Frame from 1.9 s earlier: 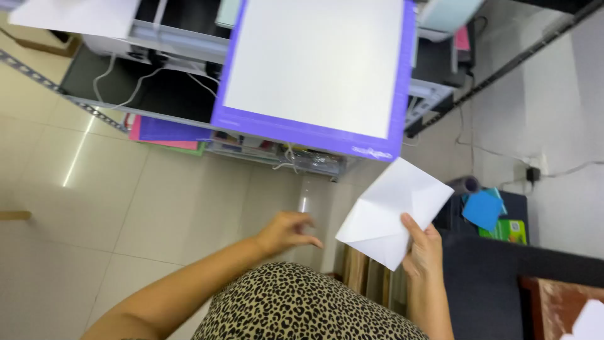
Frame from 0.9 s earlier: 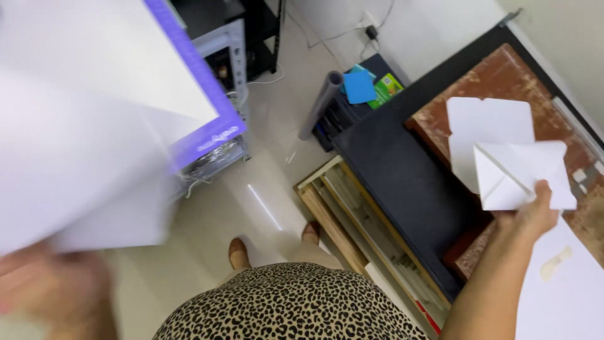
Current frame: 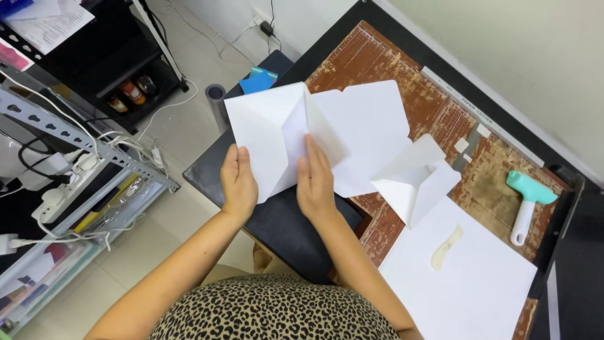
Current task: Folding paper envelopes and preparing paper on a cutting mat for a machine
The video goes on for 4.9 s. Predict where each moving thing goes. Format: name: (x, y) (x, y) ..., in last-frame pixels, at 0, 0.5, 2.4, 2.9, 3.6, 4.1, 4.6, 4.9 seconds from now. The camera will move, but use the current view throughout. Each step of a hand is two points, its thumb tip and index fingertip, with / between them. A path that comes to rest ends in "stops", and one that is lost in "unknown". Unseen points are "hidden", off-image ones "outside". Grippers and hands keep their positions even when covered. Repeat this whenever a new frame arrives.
white folded paper envelope: (416, 183) (416, 183) (416, 183) (416, 183) (410, 181) (425, 189) (434, 208) (447, 208)
white folded paper envelope: (276, 140) (272, 163) (249, 188) (249, 188) (249, 188) (244, 193) (236, 192) (328, 132)
white card with small printed motif: (295, 130) (289, 163) outside hidden hidden hidden hidden hidden
left hand: (240, 150)/(252, 156) (233, 173)/(236, 176) outside unknown
right hand: (304, 161)/(309, 136) (296, 167)/(299, 164) (106, 262)/(105, 255) (143, 277)/(145, 267) (392, 199)/(451, 195) (447, 220)/(442, 227) (442, 233)/(447, 223) (451, 238)/(457, 228)

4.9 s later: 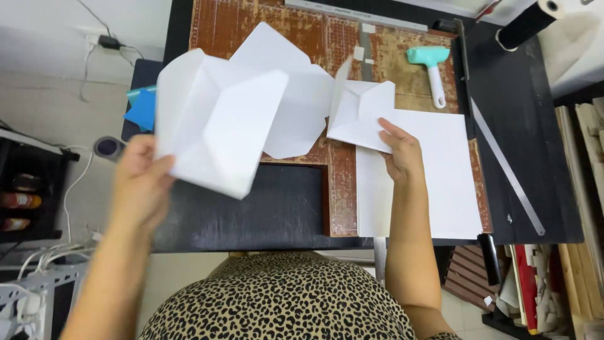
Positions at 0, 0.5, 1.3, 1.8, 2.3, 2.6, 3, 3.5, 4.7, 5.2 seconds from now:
white folded paper envelope: (361, 112) (245, 133) (235, 118) stops
white folded paper envelope: (217, 125) (312, 139) (261, 191) (269, 199) (269, 185) (280, 182) (276, 180) (295, 157) (264, 185) (276, 184)
left hand: (174, 159)/(161, 148) (215, 138)/(223, 124) (248, 150)/(259, 141) (268, 171)/(272, 163) (246, 153)/(247, 149) (274, 174)/(262, 154) (272, 180)/(253, 151) (269, 204)/(248, 152) (240, 166)/(242, 166) (224, 155)/(235, 155)
right hand: (380, 133)/(380, 121) (345, 166)/(344, 150) (259, 143)/(266, 113) (262, 155)/(262, 150) (291, 199)/(306, 136) (282, 171)/(298, 158) (283, 173)/(298, 154) (308, 148)/(328, 133) (271, 166)/(270, 170) (316, 158)/(314, 158)

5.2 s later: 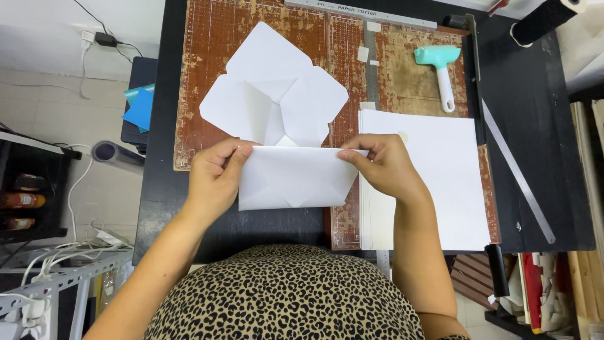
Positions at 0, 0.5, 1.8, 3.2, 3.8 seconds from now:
white folded paper envelope: (296, 177) (298, 181) (280, 186) (296, 194) (293, 197)
left hand: (248, 144)/(259, 145) (273, 157)/(273, 138) (247, 134)/(252, 133) (273, 149)/(277, 143) (271, 148)/(275, 147)
right hand: (340, 152)/(337, 152) (346, 161)/(344, 159) (317, 166)/(323, 173) (284, 168)/(282, 170) (276, 159)/(274, 168)

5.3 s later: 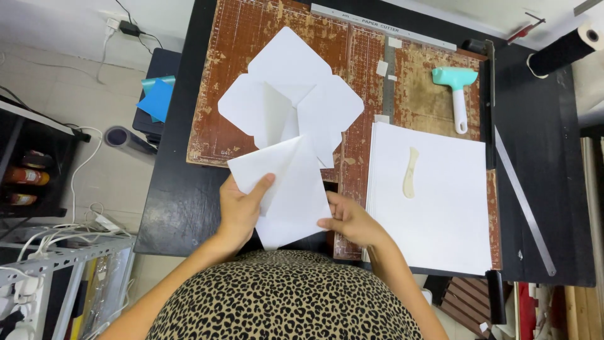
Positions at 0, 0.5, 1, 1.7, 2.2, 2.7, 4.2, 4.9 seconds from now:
white folded paper envelope: (293, 115) (293, 125) (292, 112) (297, 147) (309, 114) (310, 124) hidden hidden
white folded paper envelope: (281, 193) (385, 115) (326, 147) (299, 134) (311, 108) (313, 121) (303, 129) (298, 131)
left hand: (273, 174)/(263, 171) (269, 143)/(268, 107) (294, 174)/(298, 149) (295, 164)/(270, 118) (291, 147)/(269, 94) (292, 130)/(283, 121) (292, 134)/(277, 104) (281, 135)/(266, 105)
right hand: (312, 221)/(304, 201) (418, 167)/(415, 157) (347, 93)/(334, 87) (287, 91)/(290, 73) (336, 92)/(345, 83) (328, 119)/(339, 115) (305, 122)/(324, 98) (279, 123)/(291, 98)

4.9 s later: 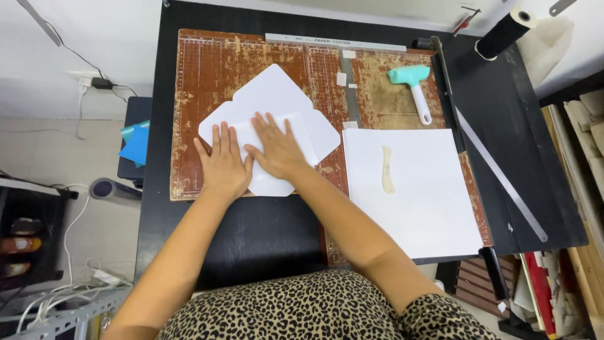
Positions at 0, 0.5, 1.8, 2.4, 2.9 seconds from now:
white folded paper envelope: hidden hidden (276, 145) (276, 135) (285, 123)
white folded paper envelope: (266, 149) (267, 144) (275, 139) (277, 132) (285, 118)
left hand: (250, 156)/(231, 131) (254, 152)/(230, 126) (246, 137)/(244, 119) (260, 143)/(254, 134) (259, 140)/(251, 127)
right hand: (243, 145)/(253, 120) (264, 118)/(287, 97) (298, 128)/(318, 100) (290, 136)/(297, 124) (312, 131)/(318, 122)

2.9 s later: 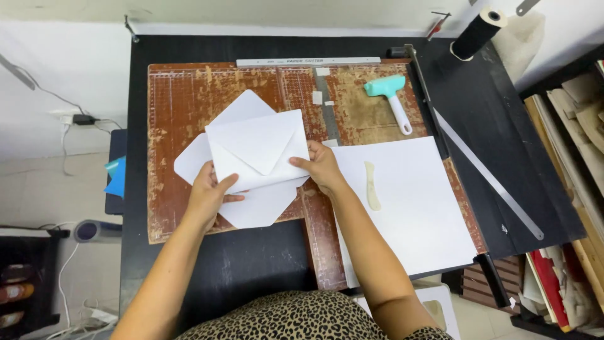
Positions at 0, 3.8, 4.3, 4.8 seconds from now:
white folded paper envelope: (259, 150) (325, 90) stops
right hand: (288, 160)/(294, 149) outside unknown

